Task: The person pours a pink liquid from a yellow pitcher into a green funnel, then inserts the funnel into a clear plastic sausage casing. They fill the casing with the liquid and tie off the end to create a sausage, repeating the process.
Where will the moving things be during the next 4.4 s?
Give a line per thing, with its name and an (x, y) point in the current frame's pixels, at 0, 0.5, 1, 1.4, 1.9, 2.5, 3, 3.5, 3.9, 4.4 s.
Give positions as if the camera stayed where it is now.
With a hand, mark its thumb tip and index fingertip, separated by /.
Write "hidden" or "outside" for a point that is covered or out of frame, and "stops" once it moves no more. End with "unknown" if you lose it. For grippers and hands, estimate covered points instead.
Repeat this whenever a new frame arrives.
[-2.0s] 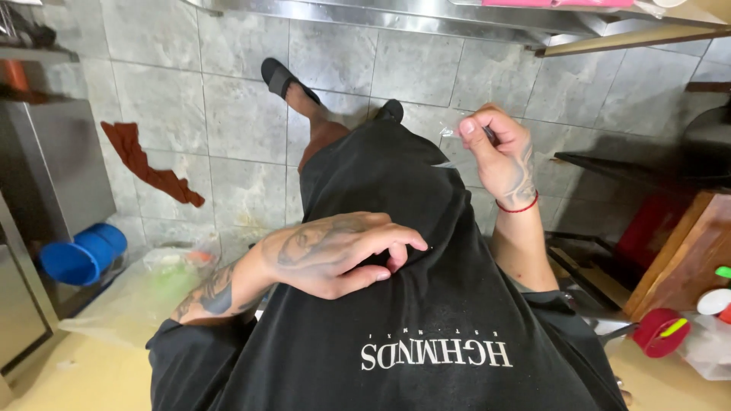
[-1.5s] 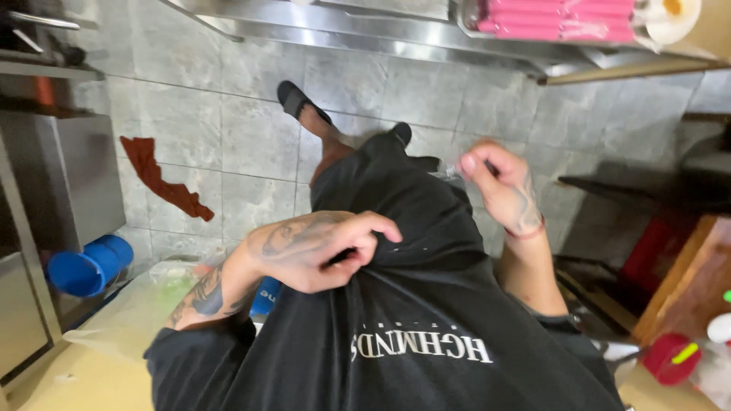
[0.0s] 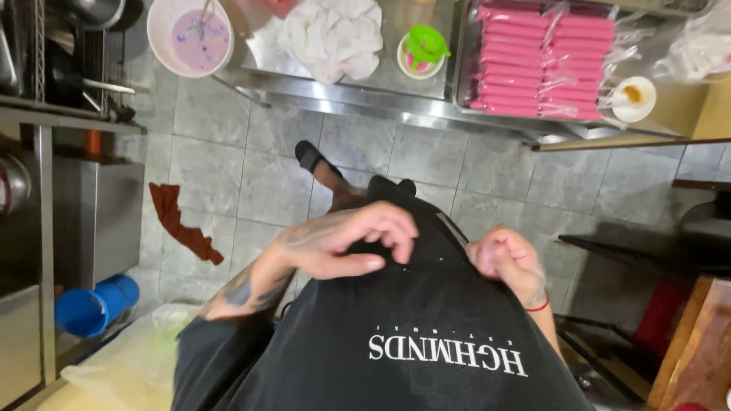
clear plastic casing: (459, 236) (475, 251) (472, 252) (476, 251) (497, 238) (506, 199) (480, 181) (423, 151) (370, 146) (356, 134)
left hand: (380, 264)/(414, 234) (396, 279)/(438, 240) (379, 276)/(423, 243) (399, 275)/(442, 232) (400, 237)/(421, 232) (392, 237)/(401, 178) (367, 184)/(367, 149) (422, 148)/(415, 107) (368, 139)/(360, 124) (356, 123)/(359, 92)
right hand: (498, 246)/(486, 262) (526, 258)/(511, 273) (515, 258)/(502, 276) (524, 255)/(512, 274) (545, 221)/(523, 250) (530, 190)/(513, 206) (493, 170)/(483, 179) (426, 153)/(425, 160) (385, 156)/(382, 157) (361, 138)/(360, 144)

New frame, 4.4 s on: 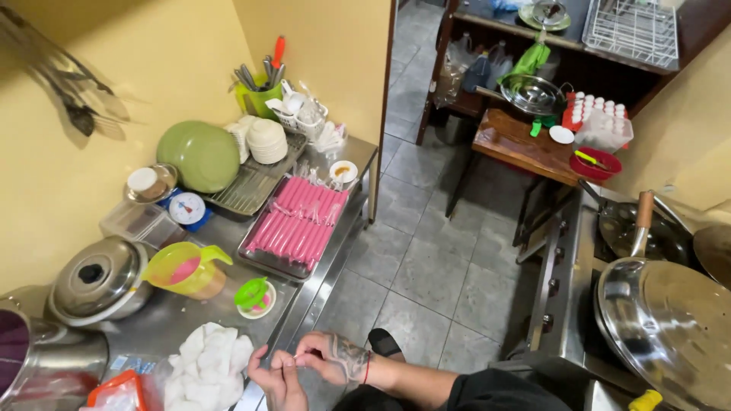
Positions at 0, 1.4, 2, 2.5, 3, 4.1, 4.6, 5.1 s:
clear plastic casing: (292, 361) (314, 346) (321, 344) (320, 350) (304, 358) (281, 317) (233, 395) (193, 325)
left hand: (285, 359)/(262, 348) (306, 349)/(307, 342) (312, 344)/(312, 341) (310, 348)/(313, 360) (293, 345)/(286, 343) (274, 305)/(258, 307) (166, 360)/(138, 340) (169, 314)/(121, 304)
right hand: (296, 357)/(301, 360) (320, 342)/(321, 340) (326, 343)/(326, 344) (323, 348)/(326, 342) (307, 351)/(308, 352) (291, 319)/(291, 317) (197, 361)/(191, 358) (194, 330)/(198, 323)

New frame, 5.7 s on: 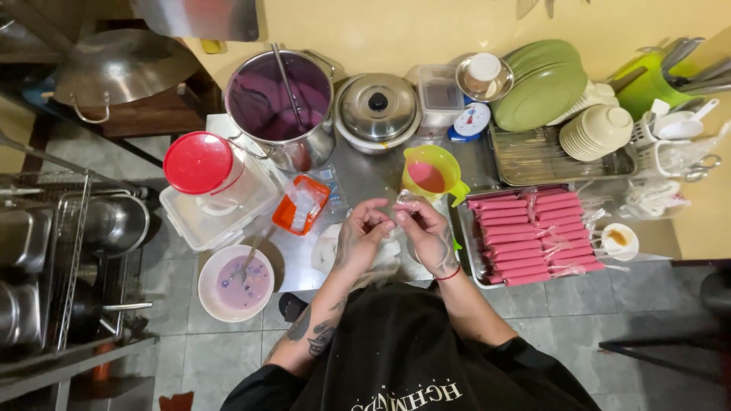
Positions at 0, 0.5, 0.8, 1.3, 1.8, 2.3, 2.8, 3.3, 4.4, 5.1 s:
clear plastic casing: (399, 208) (395, 214) (389, 215) (377, 216) (372, 214) (371, 209) (364, 213) (368, 198) (363, 207) (354, 210)
left hand: (394, 222)/(387, 199) (397, 229)/(391, 205) (390, 228)/(382, 203) (364, 218)/(372, 202) (384, 213)/(381, 207) (380, 219)/(370, 210) (375, 214)/(372, 207) (362, 211)/(356, 206) (364, 207)/(360, 204) (352, 207)/(350, 210)
right hand: (398, 211)/(394, 204) (397, 208)/(399, 208) (389, 208)/(394, 206) (385, 209)/(386, 205) (379, 217)/(378, 200) (372, 204)/(368, 201) (367, 214)/(367, 194) (388, 199)/(382, 180) (365, 206)/(365, 203) (358, 206)/(363, 210)

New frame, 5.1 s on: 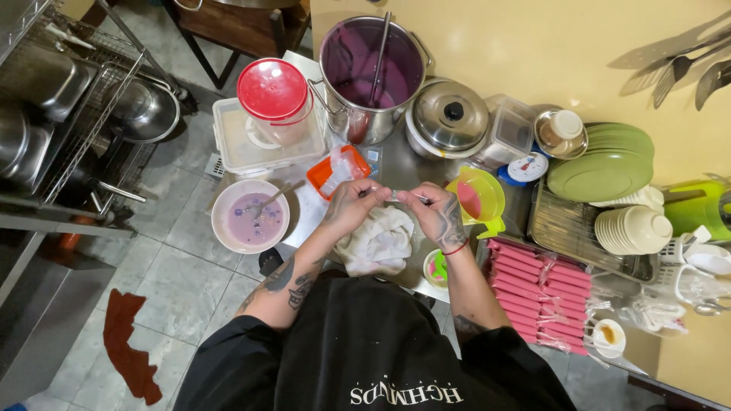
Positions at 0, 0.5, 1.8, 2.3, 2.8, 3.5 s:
left hand: (393, 192)/(389, 195) (387, 191)/(383, 200) (383, 183)/(382, 192) (389, 205)/(386, 199) (384, 203)/(393, 200) (379, 212)/(378, 207)
right hand: (400, 194)/(402, 200) (403, 190)/(405, 200) (420, 182)/(422, 194) (392, 195)/(395, 193) (388, 175)/(397, 176) (387, 184)/(390, 181)

